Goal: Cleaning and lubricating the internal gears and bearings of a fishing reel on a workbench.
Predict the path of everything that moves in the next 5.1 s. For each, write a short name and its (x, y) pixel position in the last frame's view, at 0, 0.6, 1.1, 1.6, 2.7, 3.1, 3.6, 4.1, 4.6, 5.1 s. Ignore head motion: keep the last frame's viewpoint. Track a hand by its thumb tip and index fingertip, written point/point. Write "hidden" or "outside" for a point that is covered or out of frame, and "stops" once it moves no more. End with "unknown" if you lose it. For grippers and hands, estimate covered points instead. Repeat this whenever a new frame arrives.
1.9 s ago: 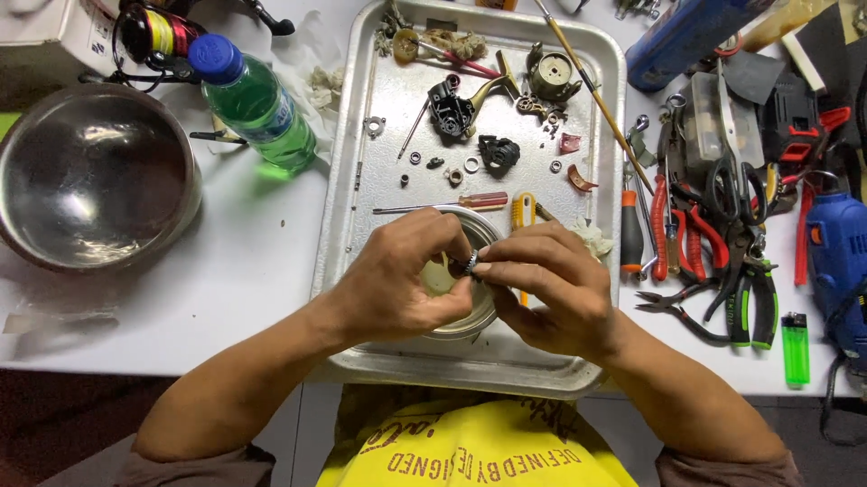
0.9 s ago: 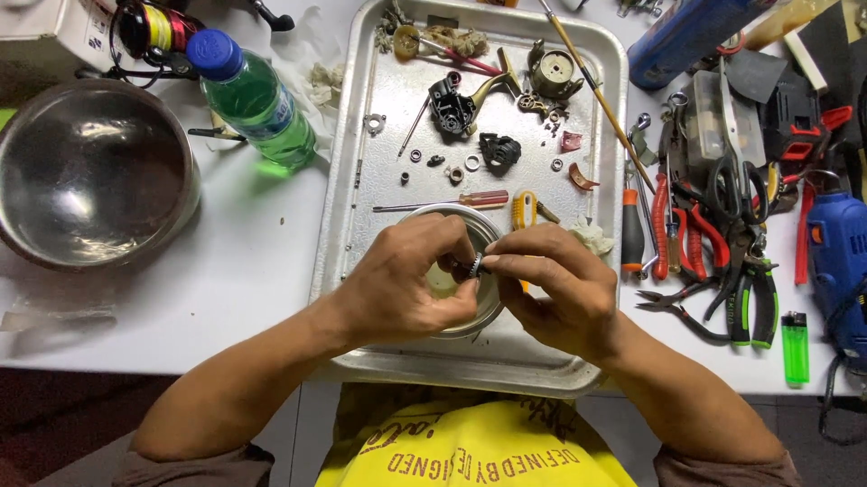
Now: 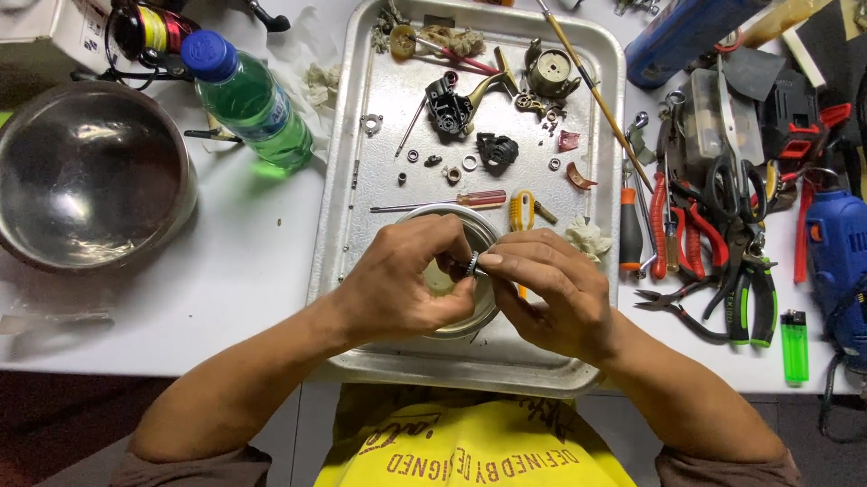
right hand: (490, 262)/(480, 258) (489, 265)/(488, 242) (487, 273)/(484, 256) (490, 271)/(487, 265) (492, 269)/(488, 269) (493, 278)/(489, 280) (493, 268)/(494, 260) (492, 274)/(489, 271) (493, 275)/(485, 280) (495, 277)/(485, 282)

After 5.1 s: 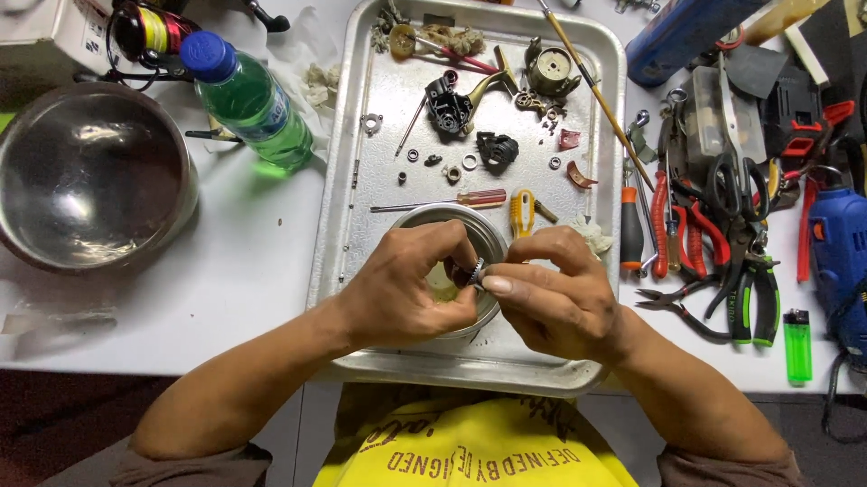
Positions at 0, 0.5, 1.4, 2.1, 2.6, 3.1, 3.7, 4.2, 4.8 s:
right hand: (494, 276)/(484, 281) (495, 278)/(484, 283) (499, 262)/(504, 240) (495, 274)/(508, 251) (494, 268)/(495, 261) (495, 277)/(495, 268) (494, 271)/(492, 265) (496, 270)/(495, 262) (494, 279)/(494, 273)

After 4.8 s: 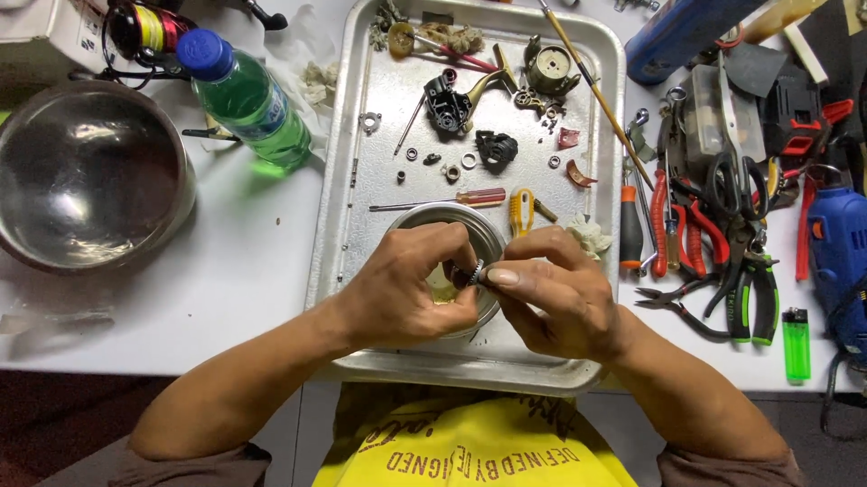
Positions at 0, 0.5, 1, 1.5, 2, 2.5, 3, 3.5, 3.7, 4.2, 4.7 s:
right hand: (494, 278)/(494, 273) (503, 260)/(518, 218) (489, 278)/(496, 262) (491, 277)/(502, 263) (494, 281)/(495, 276) (492, 282)/(489, 287) (495, 276)/(492, 273) (494, 272)/(495, 269) (493, 277)/(493, 271) (500, 268)/(512, 203) (493, 278)/(509, 242)

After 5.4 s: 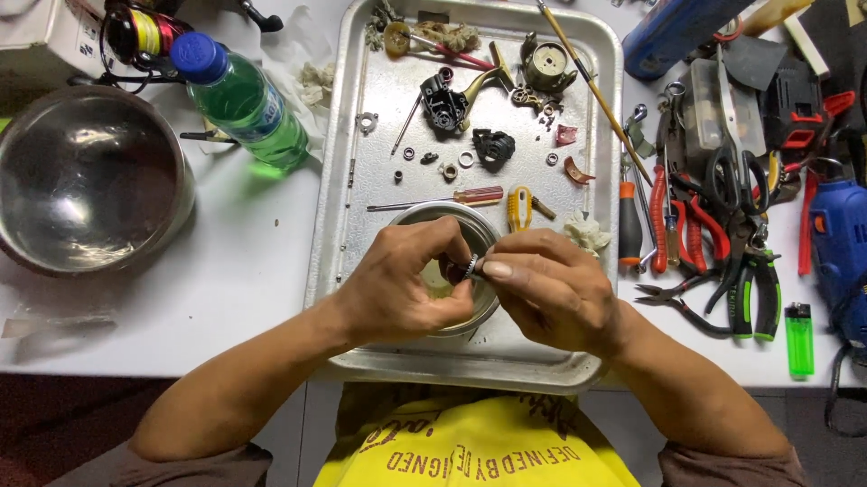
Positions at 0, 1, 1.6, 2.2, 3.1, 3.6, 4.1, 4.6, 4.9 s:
right hand: (490, 268)/(485, 268) (489, 269)/(489, 269) (488, 268)/(483, 268) (490, 266)/(488, 255) (487, 271)/(485, 268) (488, 266)/(489, 269) (489, 268)/(492, 267) (491, 259)/(484, 252) (495, 263)/(508, 219)

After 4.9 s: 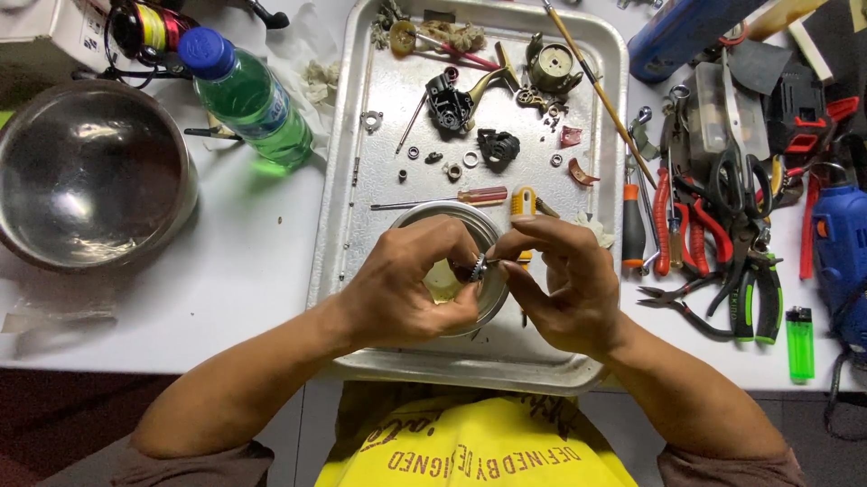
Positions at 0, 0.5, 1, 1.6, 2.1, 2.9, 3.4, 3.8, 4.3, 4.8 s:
left hand: (478, 287)/(476, 274) (478, 284)/(478, 273) (480, 284)/(478, 273) (475, 286)/(476, 278) (473, 284)/(474, 275) (474, 282)/(471, 274) (474, 279)/(472, 271) (476, 274)/(475, 274) (477, 269)/(471, 267) (478, 265)/(473, 263)
right hand: (500, 264)/(514, 220) (494, 272)/(502, 254) (493, 296)/(483, 300) (501, 260)/(493, 254) (491, 272)/(489, 263) (490, 260)/(483, 267) (491, 277)/(481, 272) (492, 266)/(493, 249) (489, 262)/(490, 245) (490, 258)/(489, 234)

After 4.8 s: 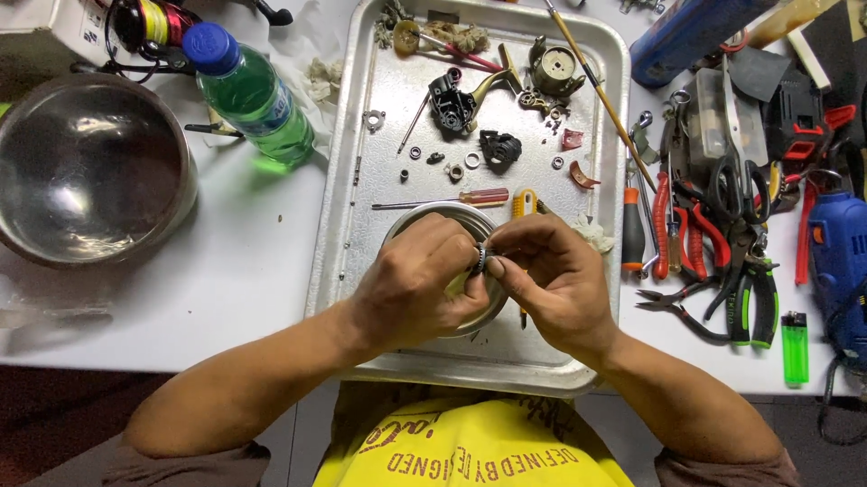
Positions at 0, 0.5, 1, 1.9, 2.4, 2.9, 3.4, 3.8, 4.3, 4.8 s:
right hand: (494, 259)/(494, 235) (494, 258)/(483, 250) (487, 241)/(471, 239) (492, 243)/(473, 244) (491, 244)/(473, 243) (489, 253)/(472, 249) (495, 248)/(473, 245) (492, 250)/(475, 244) (493, 250)/(473, 244) (496, 240)/(492, 234)

